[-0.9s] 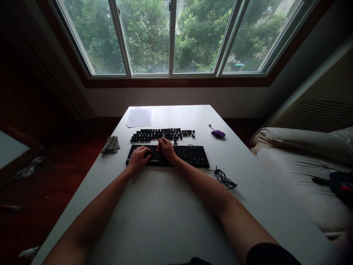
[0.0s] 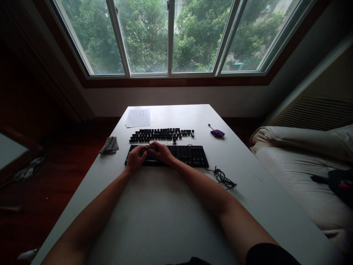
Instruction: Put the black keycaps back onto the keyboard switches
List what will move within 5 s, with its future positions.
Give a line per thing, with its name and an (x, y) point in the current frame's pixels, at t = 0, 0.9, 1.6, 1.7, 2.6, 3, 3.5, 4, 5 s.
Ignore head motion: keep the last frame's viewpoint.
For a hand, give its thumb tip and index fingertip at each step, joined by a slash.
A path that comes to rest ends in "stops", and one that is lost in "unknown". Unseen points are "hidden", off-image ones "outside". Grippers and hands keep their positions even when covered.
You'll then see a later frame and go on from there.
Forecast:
right hand: (150, 151)/(150, 148) (150, 152)/(150, 148) (152, 142)/(152, 140) (152, 142)/(152, 139) (152, 139)/(153, 136) (152, 142)/(152, 141) (152, 144)/(151, 142) (151, 144)/(150, 143) (157, 143)/(157, 142)

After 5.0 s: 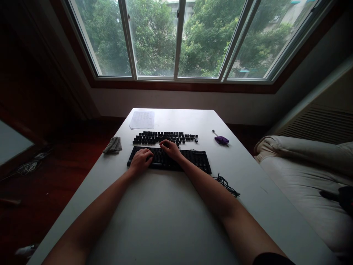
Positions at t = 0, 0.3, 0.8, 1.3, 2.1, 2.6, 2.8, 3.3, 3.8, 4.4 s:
black keycap: hidden hidden hidden (166, 141) (157, 150) (154, 153) stops
right hand: (161, 146)/(161, 145) (163, 145)/(161, 142) (163, 146)/(161, 144) (167, 141)/(167, 139) (157, 152)/(158, 153) (155, 159)/(155, 159) (155, 160)/(153, 159) (156, 159)/(155, 158) (156, 158)/(157, 159) (157, 153)/(159, 157)

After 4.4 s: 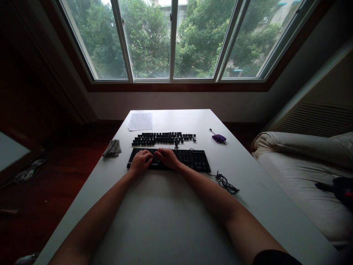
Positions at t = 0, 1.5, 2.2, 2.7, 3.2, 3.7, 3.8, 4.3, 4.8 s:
right hand: (156, 153)/(158, 158) (155, 156)/(157, 157) (155, 153)/(157, 157) (158, 149)/(159, 157) (163, 145)/(160, 155) (164, 145)/(161, 155) (164, 145)/(161, 154) (160, 147)/(159, 154) (157, 151)/(157, 154)

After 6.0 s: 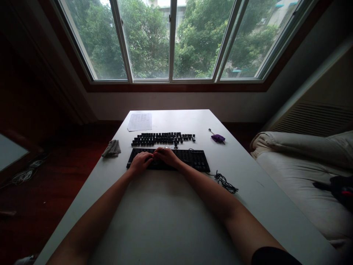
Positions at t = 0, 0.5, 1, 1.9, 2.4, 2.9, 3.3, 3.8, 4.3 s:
left hand: (153, 159)/(154, 158) (153, 159)/(154, 158) (151, 157)/(153, 154) (148, 154)/(150, 149) (150, 156)/(152, 152) stops
right hand: (155, 155)/(155, 156) (155, 155)/(155, 157) (158, 150)/(158, 153) (159, 149)/(158, 151) (158, 151)/(157, 152) stops

